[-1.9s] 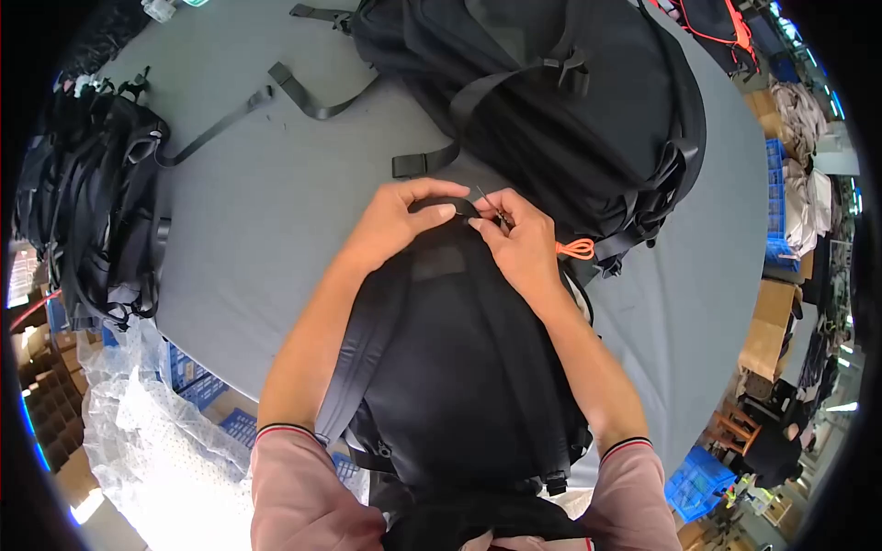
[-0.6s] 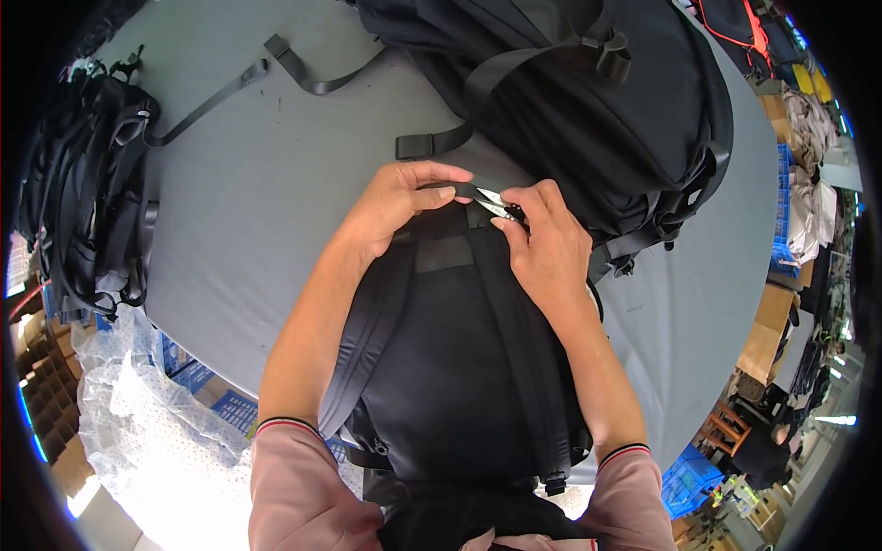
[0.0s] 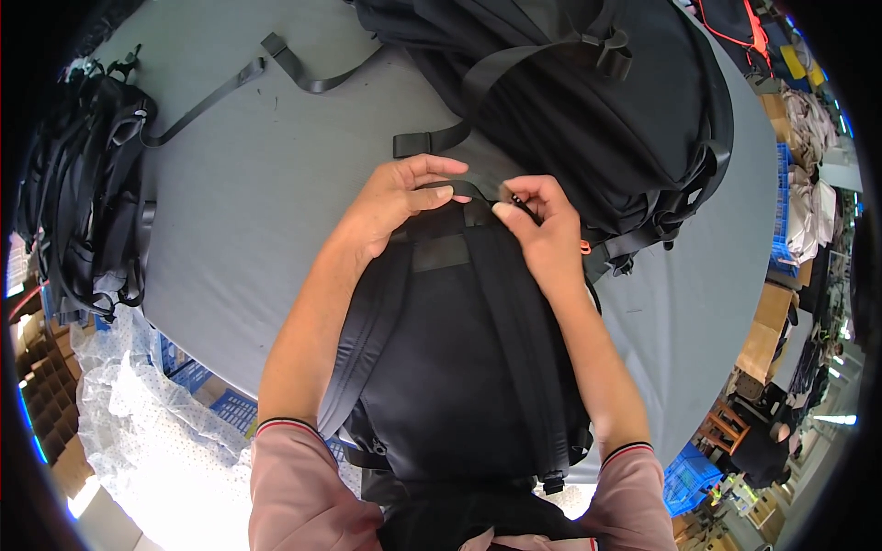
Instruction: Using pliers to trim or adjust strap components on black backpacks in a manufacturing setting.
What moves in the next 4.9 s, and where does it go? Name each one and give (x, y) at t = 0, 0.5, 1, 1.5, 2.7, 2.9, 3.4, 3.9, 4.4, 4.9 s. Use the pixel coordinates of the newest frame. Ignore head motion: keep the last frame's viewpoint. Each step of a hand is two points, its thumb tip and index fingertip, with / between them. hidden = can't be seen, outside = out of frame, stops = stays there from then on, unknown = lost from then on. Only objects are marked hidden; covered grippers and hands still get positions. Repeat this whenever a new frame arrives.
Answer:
small black thread snips: (518, 204) (504, 207) (511, 201) (493, 192) (474, 203) (478, 221) (486, 199) (488, 198) (416, 171) (436, 154)
left hand: (455, 190)/(462, 172) (455, 190)/(462, 172) (450, 197)/(466, 174) (447, 183)/(452, 179) (456, 176)/(458, 178) (456, 176)/(457, 178) (456, 170)/(454, 177) (440, 137)/(455, 175) (403, 208)/(385, 193) (407, 203)/(406, 195)
right hand: (497, 212)/(508, 188) (500, 217)/(510, 200) (499, 207)/(508, 188) (469, 205)/(469, 199) (498, 207)/(496, 206) (482, 227)/(486, 216) (496, 205)/(496, 195) (488, 210)/(489, 192) (433, 167)/(423, 163) (436, 163)/(438, 153)

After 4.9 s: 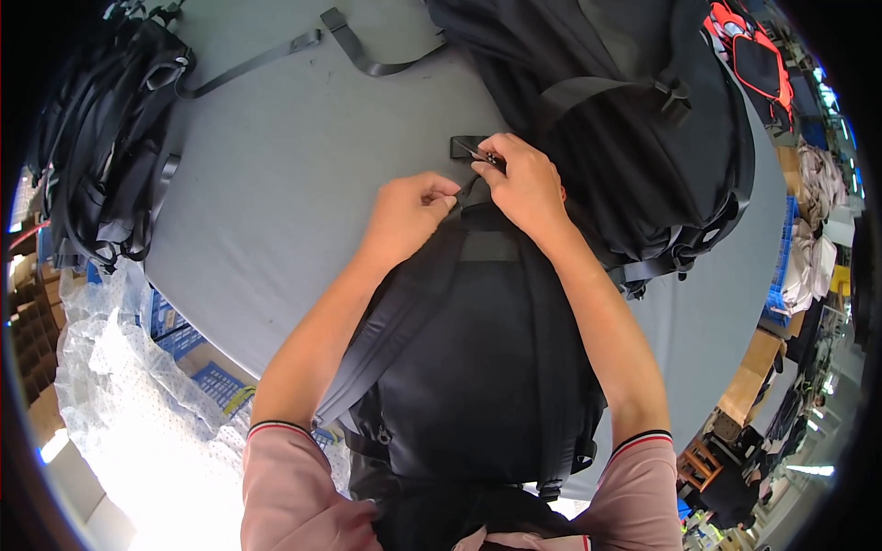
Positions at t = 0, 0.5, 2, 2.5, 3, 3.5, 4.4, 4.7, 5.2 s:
black backpack with beige lining: (478, 347) (481, 347) (481, 371) (483, 370) (477, 363) (495, 391) (485, 394) (495, 371) (492, 366)
small black thread snips: (485, 158) (496, 199) (465, 214) (468, 228) (526, 222) (472, 226) (470, 232) (511, 246) (508, 273)
left hand: (450, 200)/(449, 192) (461, 204)/(464, 199) (450, 314)/(419, 279) (437, 298)/(416, 261) (444, 239)/(453, 225) (420, 235)/(425, 234) (428, 235)/(424, 231) (436, 210)/(435, 214) (442, 220)/(418, 206)
right hand: (484, 167)/(487, 157) (509, 208)/(506, 191) (445, 231)/(459, 229) (465, 243)/(475, 238) (503, 228)/(505, 218) (470, 232)/(481, 218) (472, 246)/(480, 232) (498, 263)/(520, 234) (496, 271)/(511, 256)

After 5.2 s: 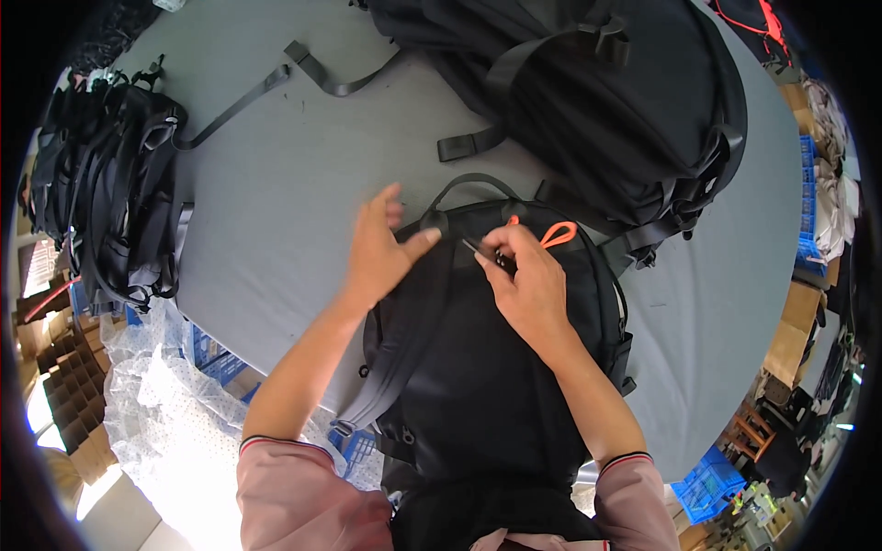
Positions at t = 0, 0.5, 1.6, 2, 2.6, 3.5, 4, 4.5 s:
black backpack with beige lining: (489, 351) (502, 411) (514, 516) (518, 509) (522, 506) (522, 503) (531, 493) (543, 490)
small black thread snips: (493, 258) (510, 314) outside outside outside outside (533, 530) (654, 510)
left hand: (425, 217)/(403, 208) (459, 262)/(425, 273) (512, 529)/(525, 501) (513, 521)/(522, 493) (512, 515)/(518, 485) (513, 513)/(520, 480) (511, 501)/(516, 471) (504, 496)/(509, 466)
right hand: (481, 258)/(494, 240) (457, 322)/(485, 331) outside outside outside outside (550, 525)/(543, 531) (639, 502)/(642, 499)

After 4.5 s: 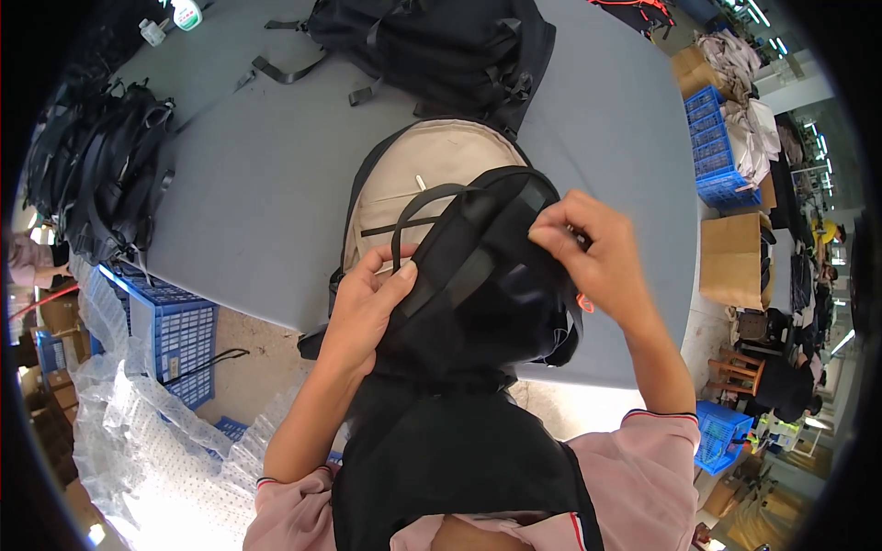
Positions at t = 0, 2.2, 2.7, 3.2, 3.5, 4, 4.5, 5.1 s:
small black thread snips: (576, 236) (484, 281) (498, 256) (547, 272) (548, 262) (551, 245) (555, 248) (544, 245)
left hand: (410, 263)/(413, 250) (421, 264)/(424, 256) (415, 262)/(416, 254) (407, 240)/(388, 205) (466, 186)/(447, 177) (471, 202)/(470, 191) (503, 275)/(488, 213) (498, 259)/(474, 231)
right hand: (546, 223)/(550, 223) (499, 287)/(510, 274) (505, 269)/(514, 250) (512, 279)/(542, 277) (523, 306)/(517, 287) (524, 251)/(528, 256) (517, 257)/(511, 247) (539, 257)/(552, 232)

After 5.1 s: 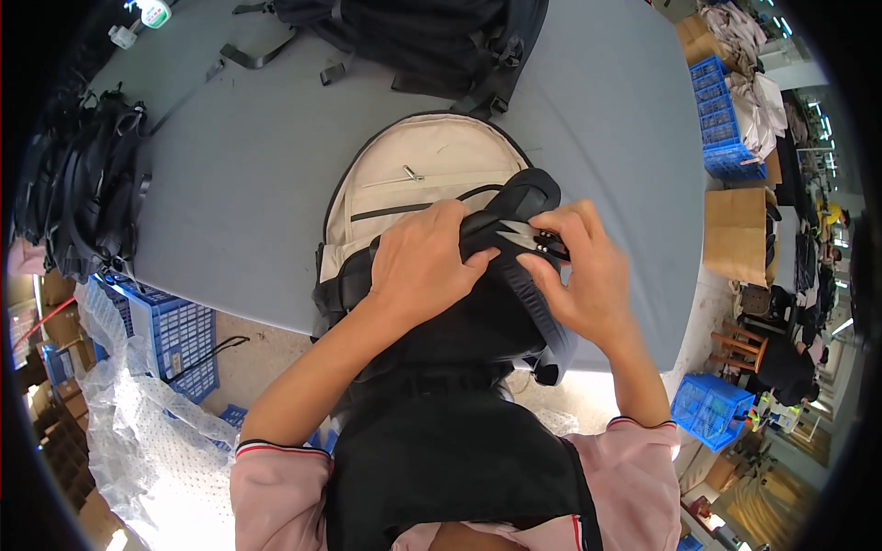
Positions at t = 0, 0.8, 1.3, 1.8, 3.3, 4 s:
black backpack with beige lining: (434, 255) (429, 257) (430, 257) (427, 257) (429, 254) (398, 195)
small black thread snips: (535, 241) (504, 233) (508, 232) (513, 230) (523, 216) (520, 238)
left hand: (484, 253)/(456, 223) (479, 257)/(457, 223) (482, 255)/(456, 224) (480, 256)/(456, 221) (478, 256)/(453, 217) (297, 212)/(270, 182)
right hand: (529, 255)/(544, 226) (520, 243)/(517, 225) (521, 243)/(521, 224) (529, 240)/(531, 222) (525, 236)/(527, 210) (498, 248)/(516, 257)

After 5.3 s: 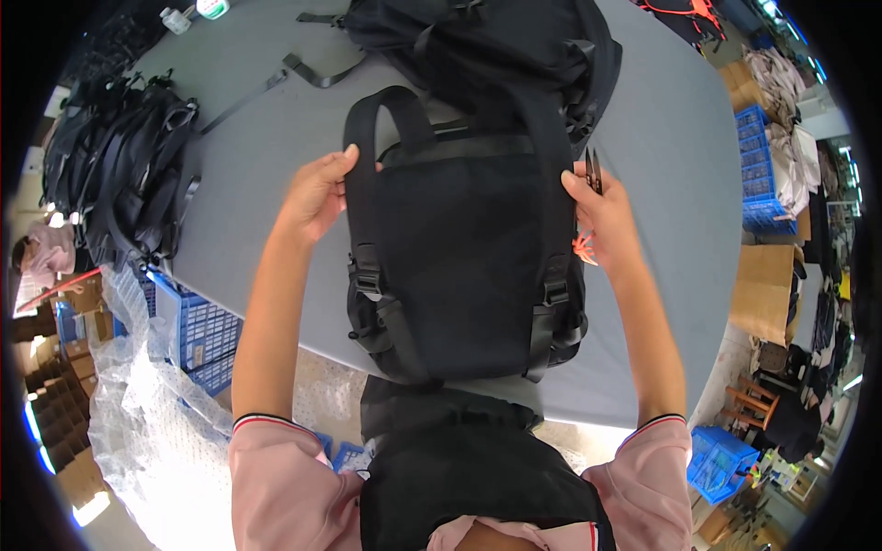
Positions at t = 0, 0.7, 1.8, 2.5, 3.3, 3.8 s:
black backpack with beige lining: (466, 255) (453, 274) (469, 290) (477, 282) (488, 277) (496, 279)
small black thread snips: (594, 174) (477, 289) (487, 359) (502, 369) (501, 363) (505, 371)
left hand: (357, 144)/(366, 158) (406, 312)/(412, 296) (455, 384)/(449, 356) (456, 384)/(449, 349) (472, 376)/(459, 350) (466, 381)/(460, 345)
right hand: (569, 172)/(572, 172) (440, 300)/(440, 308) (484, 363)/(494, 348) (492, 368)/(505, 354) (492, 366)/(509, 346) (495, 377)/(514, 355)

